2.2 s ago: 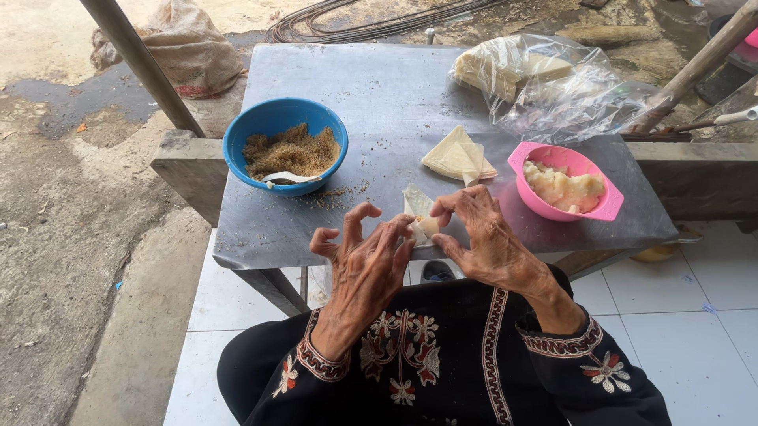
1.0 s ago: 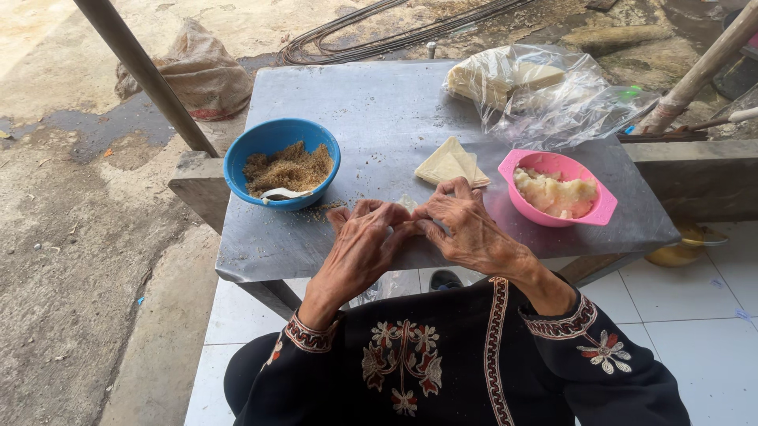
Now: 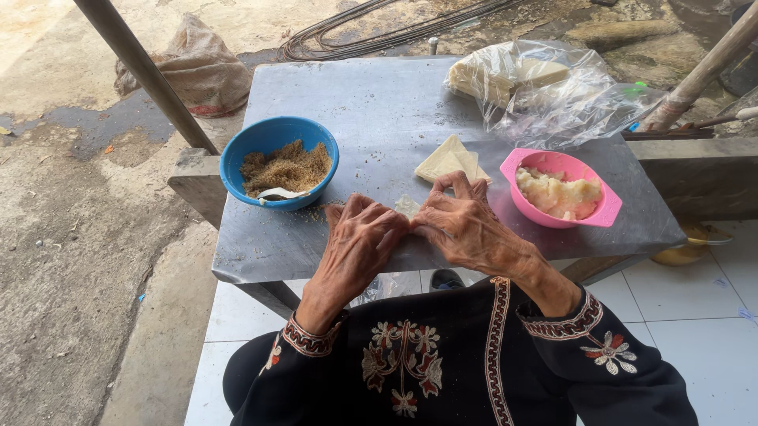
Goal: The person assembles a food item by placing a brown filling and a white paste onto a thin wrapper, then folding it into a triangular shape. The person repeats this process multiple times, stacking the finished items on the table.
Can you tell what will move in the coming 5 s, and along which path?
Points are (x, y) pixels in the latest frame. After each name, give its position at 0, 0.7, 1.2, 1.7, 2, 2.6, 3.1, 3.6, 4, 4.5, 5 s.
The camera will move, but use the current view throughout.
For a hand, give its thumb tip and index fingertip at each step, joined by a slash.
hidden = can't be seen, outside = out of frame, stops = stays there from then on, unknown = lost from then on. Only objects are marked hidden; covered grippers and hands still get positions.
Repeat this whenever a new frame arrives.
thin pastry wrapper: (409, 214) (408, 210) (411, 210) (405, 205) (406, 203) (399, 192) (415, 181) hidden hidden hidden hidden
left hand: (401, 231)/(404, 225) (402, 232)/(407, 217) (402, 222)/(404, 206) (390, 222)/(404, 206) (386, 222)/(398, 193) (392, 229)/(401, 194) (373, 302)/(376, 294) (360, 313)/(370, 296) (360, 311)/(360, 312) (391, 306)/(396, 297) (424, 309)/(429, 298)
right hand: (416, 235)/(413, 225) (419, 229)/(416, 218) (419, 215)/(415, 207) (415, 211)/(411, 200) (415, 212)/(410, 199) (413, 215)/(403, 182) (409, 194)/(410, 176) (407, 289)/(396, 269) (397, 273)/(374, 261) (446, 266)/(440, 259) (467, 177)/(469, 170)

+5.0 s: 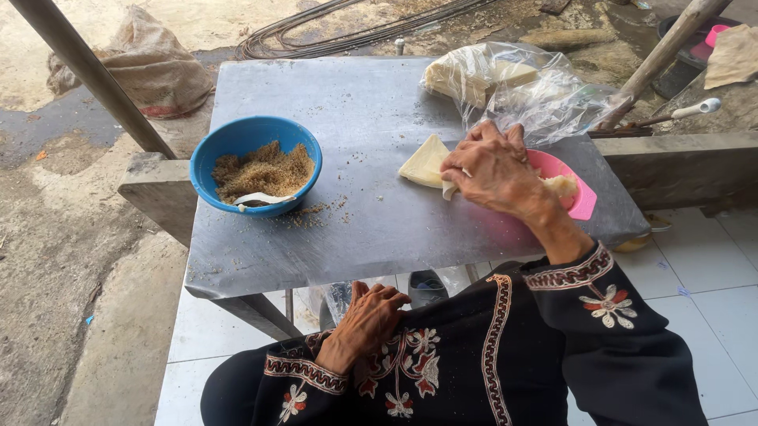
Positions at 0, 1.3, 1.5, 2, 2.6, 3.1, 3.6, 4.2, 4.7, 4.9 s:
thin pastry wrapper: (434, 164) (399, 183) (387, 185) (399, 179) (385, 243) (397, 241) stops
left hand: (402, 314)/(407, 302) (384, 163)/(382, 157) (383, 173)/(383, 161) (388, 179)/(388, 169) (354, 277)/(356, 268) (380, 292)/(369, 244) (414, 278)/(395, 229) (411, 271)/(390, 224) (407, 271)/(389, 225) (404, 274)/(386, 228)
right hand: (443, 180)/(443, 173) (429, 187)/(428, 179) (412, 202)/(418, 169) (410, 195)/(413, 175) (413, 278)/(412, 261) (545, 220)/(527, 205) (545, 232)/(555, 218) (556, 237)/(561, 221) (555, 233)/(559, 223) (560, 225)/(569, 205)

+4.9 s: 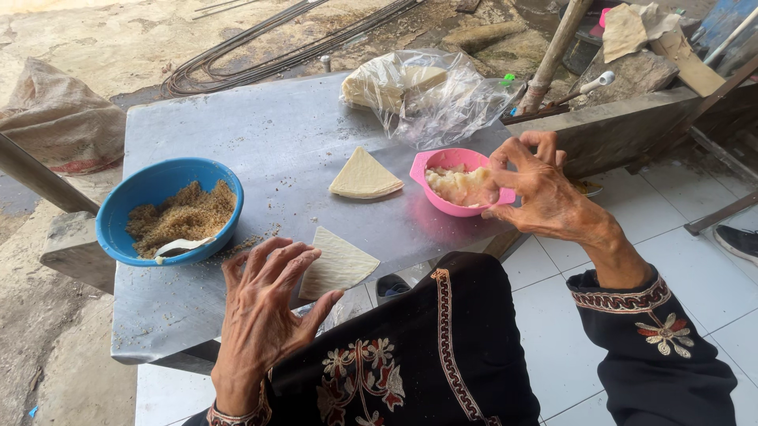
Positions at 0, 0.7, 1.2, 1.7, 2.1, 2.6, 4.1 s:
white plastic spoon: (181, 245) (181, 245) (181, 245) (181, 245) (181, 245) (181, 245) (203, 195)
left hand: (342, 297)/(317, 253) (338, 313)/(313, 263) (325, 322)/(305, 278) (322, 323)/(304, 282) (320, 328)/(304, 288) (319, 328)/(301, 289) (298, 311)/(292, 295)
right hand: (487, 218)/(490, 198) (485, 223)/(487, 207) (383, 254)/(361, 235) (353, 245)/(324, 232) (353, 252)/(314, 237) (356, 250)/(318, 230) (239, 161)/(236, 169)

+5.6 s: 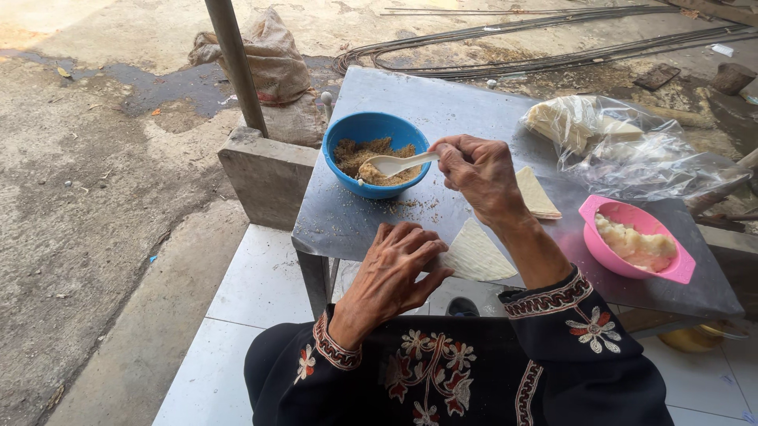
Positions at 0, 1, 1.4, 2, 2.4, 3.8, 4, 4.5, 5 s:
white plastic spoon: (402, 162) (505, 252) (506, 254) (393, 170) (379, 185) stops
left hand: (449, 273)/(443, 255) (450, 284)/(445, 263) (451, 282)/(446, 264) (444, 282)/(429, 263) (439, 277)/(441, 265) (463, 284)/(462, 269) (461, 291)/(465, 274) (456, 271)/(464, 261) (463, 256)/(468, 250)
right hand: (439, 147)/(429, 151) (554, 252)/(541, 249) (558, 259)/(550, 252) (418, 165)/(410, 155) (446, 204)/(438, 175) (486, 280)/(488, 259) (486, 280)/(493, 254) (474, 287)/(475, 261) (477, 256)/(475, 245)

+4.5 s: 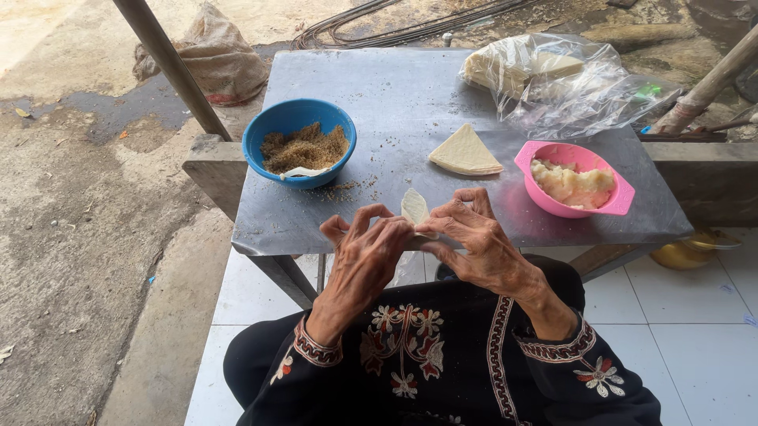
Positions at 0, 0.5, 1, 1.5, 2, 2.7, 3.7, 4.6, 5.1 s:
thin pastry wrapper: (415, 217) (415, 212) (414, 216) (410, 210) (409, 207) (408, 204) (405, 207) (404, 200) (395, 195)
left hand: (403, 242)/(407, 230) (405, 225)/(410, 218) (405, 221)/(404, 213) (403, 233)/(409, 218) (400, 225)/(404, 211) (400, 228)/(408, 209) (398, 221)/(398, 208) (399, 217)/(395, 203) (385, 216)/(385, 177)
right hand: (425, 253)/(420, 228) (422, 222)/(420, 211) (419, 226)/(421, 210) (420, 234)/(414, 217) (420, 224)/(418, 213) (416, 225)/(413, 208) (412, 214)/(411, 204) (418, 210)/(410, 198) (419, 213)/(405, 187)

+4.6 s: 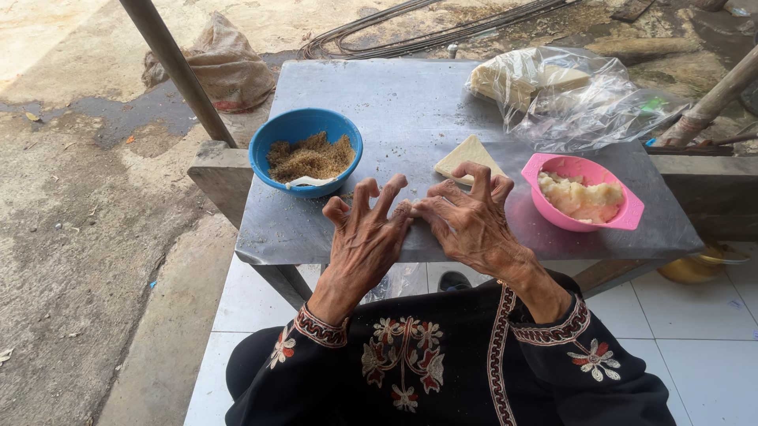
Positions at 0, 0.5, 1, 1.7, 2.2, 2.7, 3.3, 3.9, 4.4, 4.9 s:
thin pastry wrapper: (413, 211) (407, 206) (416, 192) (433, 248) hidden hidden hidden hidden hidden hidden
thin pastry wrapper: (470, 157) (470, 157) (470, 157) (470, 157) (470, 157) (470, 157) (469, 159) (475, 151) (504, 108) (482, 130)
left hand: (406, 227)/(403, 213) (393, 225)/(394, 186) (395, 222)/(400, 188) (368, 305)/(363, 289) (366, 286)/(356, 270) (378, 291)/(365, 265) (392, 297)/(387, 275) (394, 302)/(390, 279) (475, 225)/(467, 179) (435, 169)/(437, 124)
right hand: (426, 220)/(418, 208) (427, 223)/(413, 197) (424, 220)/(412, 170) (448, 259)/(439, 252) (406, 266)/(410, 258) (379, 317)/(379, 299) (478, 181)/(479, 171) (496, 139)/(489, 142) (518, 84)/(510, 96) (502, 105)/(493, 114)

